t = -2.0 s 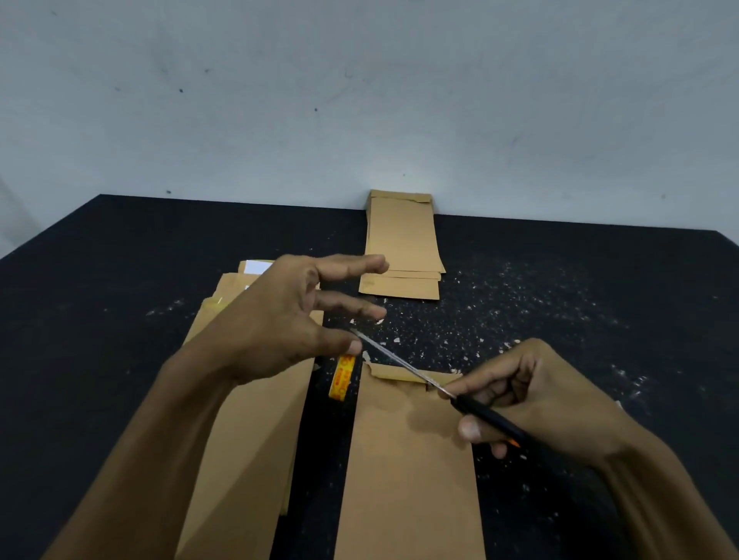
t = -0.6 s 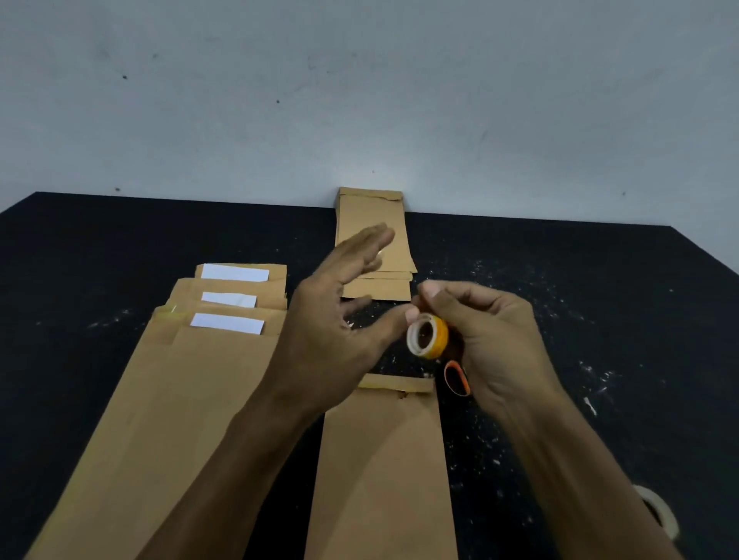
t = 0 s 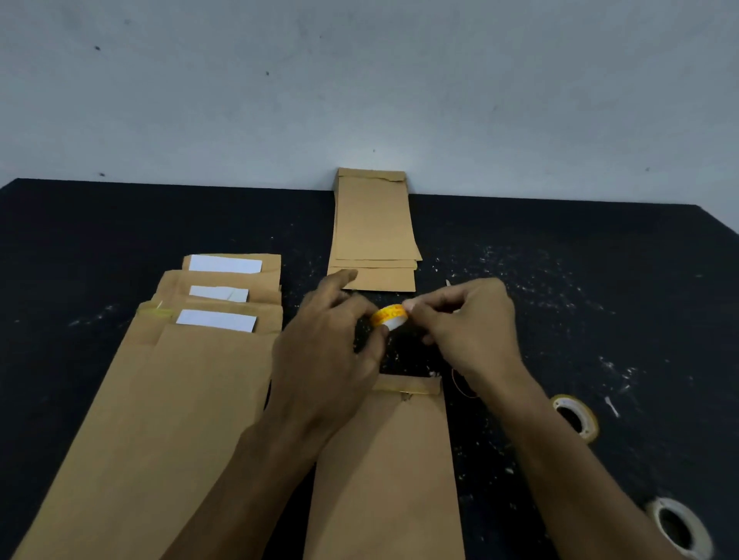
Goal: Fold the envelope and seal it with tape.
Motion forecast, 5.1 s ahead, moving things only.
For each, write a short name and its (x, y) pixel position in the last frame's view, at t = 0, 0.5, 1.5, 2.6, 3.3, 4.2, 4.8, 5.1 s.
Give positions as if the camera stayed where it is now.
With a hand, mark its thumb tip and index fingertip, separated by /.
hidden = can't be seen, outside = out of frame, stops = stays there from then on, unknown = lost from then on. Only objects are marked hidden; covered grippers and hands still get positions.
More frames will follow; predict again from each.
small yellow tape roll: (390, 318) (391, 339) stops
clear tape strip: hidden hidden (347, 261) (365, 306) (387, 393) (389, 393) (387, 394) (374, 394)
left hand: (385, 332)/(377, 321) (402, 348)/(389, 299) (307, 275)/(357, 233) (339, 302)/(344, 312) (360, 374)/(357, 388) (382, 372)/(362, 388) (385, 378)/(346, 369) (344, 380)/(340, 363)
right hand: (408, 299)/(406, 300) (407, 322)/(415, 310) (411, 284)/(413, 294) (404, 298)/(402, 309) (421, 383)/(422, 397) (406, 383)/(416, 401) (403, 389)/(411, 403) (404, 386)/(416, 407)

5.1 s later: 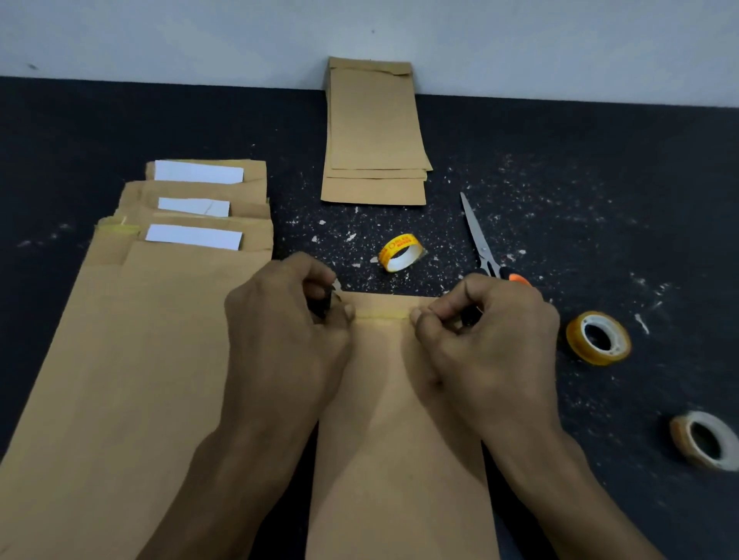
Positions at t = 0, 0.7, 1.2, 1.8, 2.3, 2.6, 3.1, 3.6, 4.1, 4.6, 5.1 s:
brown envelope: (402, 430) (402, 430) (402, 430) (388, 425) (406, 240) (395, 126) (372, 89) (338, 15) stops
brown envelope: (156, 375) (156, 375) (156, 375) (156, 375) (156, 375) (156, 375) (156, 375) (156, 375) (141, 338) outside hidden
clear tape strip: (383, 314) (386, 317) (398, 319) (401, 313) (392, 60) hidden hidden hidden hidden hidden hidden
white paper sheet: (194, 237) (194, 237) (194, 237) (194, 237) (194, 237) (194, 237) (194, 237) (194, 237) (183, 234) (120, 149) (159, 56)
left hand: (348, 300)/(343, 281) (346, 298)/(345, 296) (347, 300)/(349, 298) (340, 293)/(350, 290) (304, 70)/(307, 64) (356, 114)/(349, 118) (340, 107)/(327, 108) (312, 91)/(297, 89) (184, 261)/(131, 222) (116, 198)/(128, 187) (136, 115)/(157, 64)
right hand: (417, 305)/(432, 326) (427, 313)/(461, 319) (452, 324)/(478, 326) (474, 282)/(509, 297) (427, 216)/(405, 199) (409, 122)/(415, 125) (381, 107)/(405, 111) (365, 113)/(396, 91) (252, 226)/(273, 230) (244, 172)/(255, 180) (251, 118)/(244, 56)

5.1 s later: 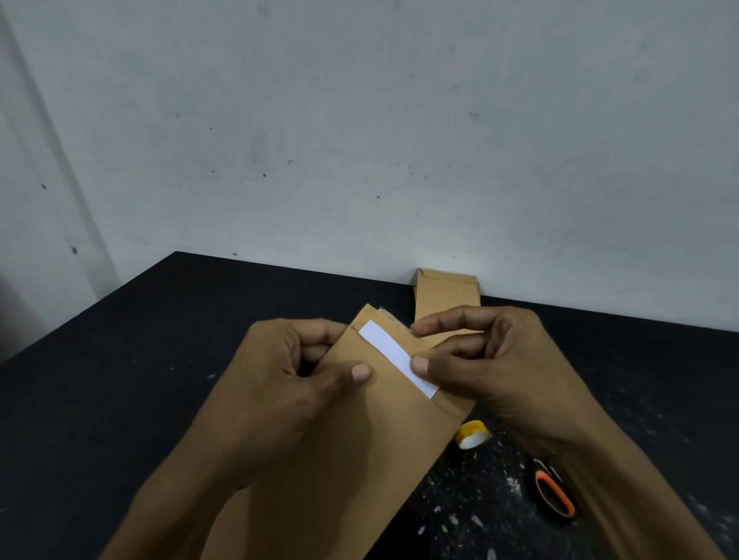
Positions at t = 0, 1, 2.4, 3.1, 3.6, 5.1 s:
brown envelope: (346, 439) (360, 426) (395, 378) (395, 392) (455, 448) outside
white paper sheet: (397, 359) (457, 345) hidden hidden hidden hidden
left hand: (365, 363)/(378, 341) (402, 346)/(421, 332) (373, 376)/(385, 386) (428, 363)/(427, 374) (448, 379)/(450, 346) (396, 469)/(427, 468)
right hand: (414, 369)/(414, 337) (412, 391)/(430, 354) (441, 377)/(455, 371) (438, 370)/(457, 366) (511, 390)/(514, 331) (481, 502)/(471, 485)

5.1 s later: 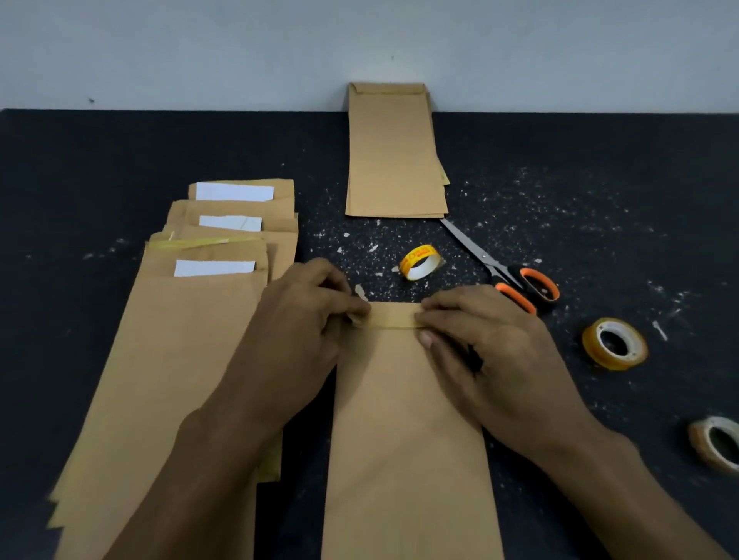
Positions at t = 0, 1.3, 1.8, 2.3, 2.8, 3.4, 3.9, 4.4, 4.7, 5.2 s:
orange and black scissors: (501, 270) (501, 270) (501, 270) (501, 270) (501, 270) (501, 270) (501, 270) (508, 275) (514, 281) (542, 242)
small yellow tape roll: (420, 262) hidden (423, 256) (415, 281) (426, 283) (432, 273) (448, 282) (468, 329) (454, 329) (441, 330)
brown envelope: (410, 433) (407, 435) (407, 425) (407, 413) (407, 406) stops
left hand: (333, 314)/(370, 307) (458, 250)/(429, 276) (445, 237)/(436, 255) (408, 271)/(453, 250) (439, 282)/(450, 237) (417, 242)/(402, 150) (435, 255)/(394, 124) (454, 292)/(447, 157) (439, 294)/(440, 154) (433, 291)/(433, 152)
right hand: (429, 328)/(419, 314) (430, 332)/(422, 331) (433, 330)/(417, 330) (431, 333)/(416, 327) (432, 308)/(430, 268) (447, 284)/(416, 277) (458, 283)/(428, 304) (517, 290)/(523, 278) (512, 307)/(545, 282) (488, 272)/(521, 255)

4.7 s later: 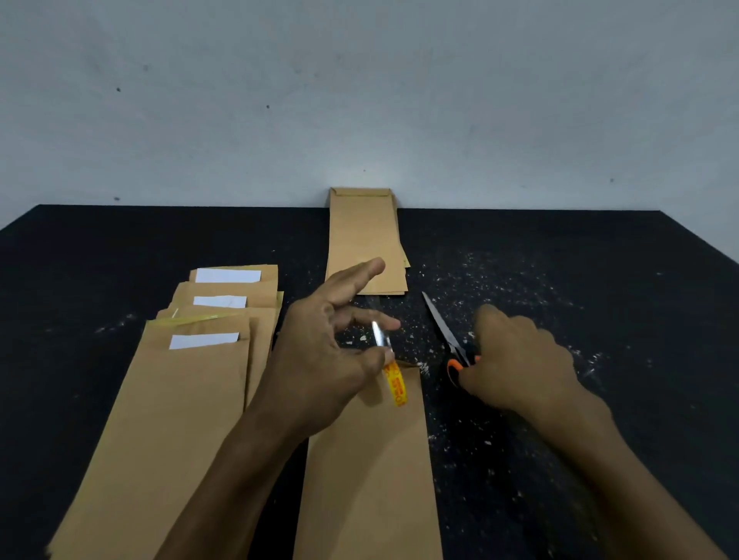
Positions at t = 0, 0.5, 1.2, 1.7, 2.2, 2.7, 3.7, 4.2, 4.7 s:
orange and black scissors: (454, 345) (468, 315) (396, 378) (399, 381) (450, 327) (428, 330) stops
small yellow tape roll: (395, 382) (385, 383) (269, 369) (276, 392) (325, 356) (364, 373) (368, 314) (379, 323) (376, 326)
clear tape strip: hidden hidden (294, 274) (308, 294) (322, 257) hidden hidden hidden (316, 228)
left hand: (391, 356)/(385, 255) (385, 354)/(380, 254) (289, 338)/(325, 240) (298, 361)/(342, 264) (332, 336)/(342, 227) (374, 344)/(385, 235) (372, 320)/(364, 319) (388, 317)/(379, 307) (266, 219)/(309, 200)
right hand: (456, 366)/(479, 346) (432, 338)/(457, 325) (405, 423)/(383, 386) (415, 429)/(393, 393) (431, 346)/(464, 338) (373, 325)/(369, 337) (386, 296)/(383, 298) (387, 313)/(401, 299) (361, 272)/(359, 273)

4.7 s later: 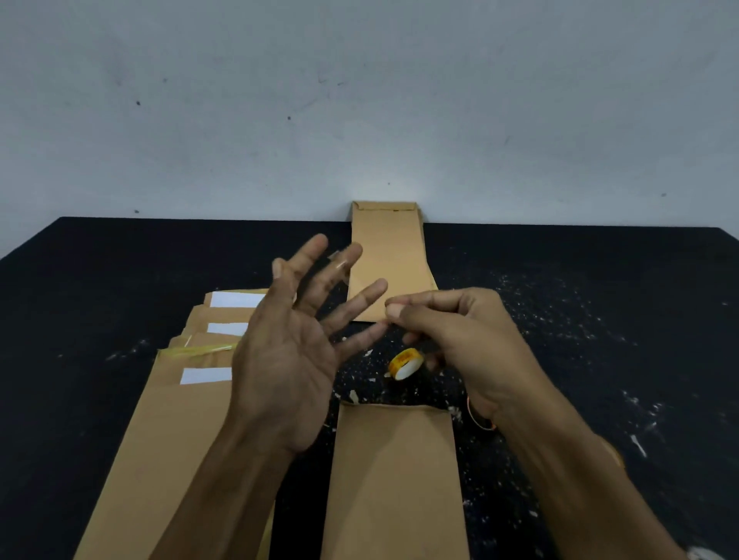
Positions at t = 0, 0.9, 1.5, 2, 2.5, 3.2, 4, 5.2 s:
clear tape strip: (339, 263) (369, 292) (380, 300) (383, 318) (375, 368) (400, 401) (400, 424) (389, 438)
left hand: (285, 256)/(332, 231) (304, 270)/(338, 235) (343, 299)/(350, 248) (312, 302)/(329, 283) (342, 320)/(363, 358) (372, 377)/(377, 377) (386, 406)/(376, 409) (380, 420)/(339, 423)
right hand: (389, 310)/(387, 311) (389, 312)/(380, 296) (400, 312)/(395, 312) (399, 338)/(395, 335) (391, 381)/(382, 375) (421, 430)/(409, 364) (416, 416)/(412, 396) (406, 428)/(415, 391)

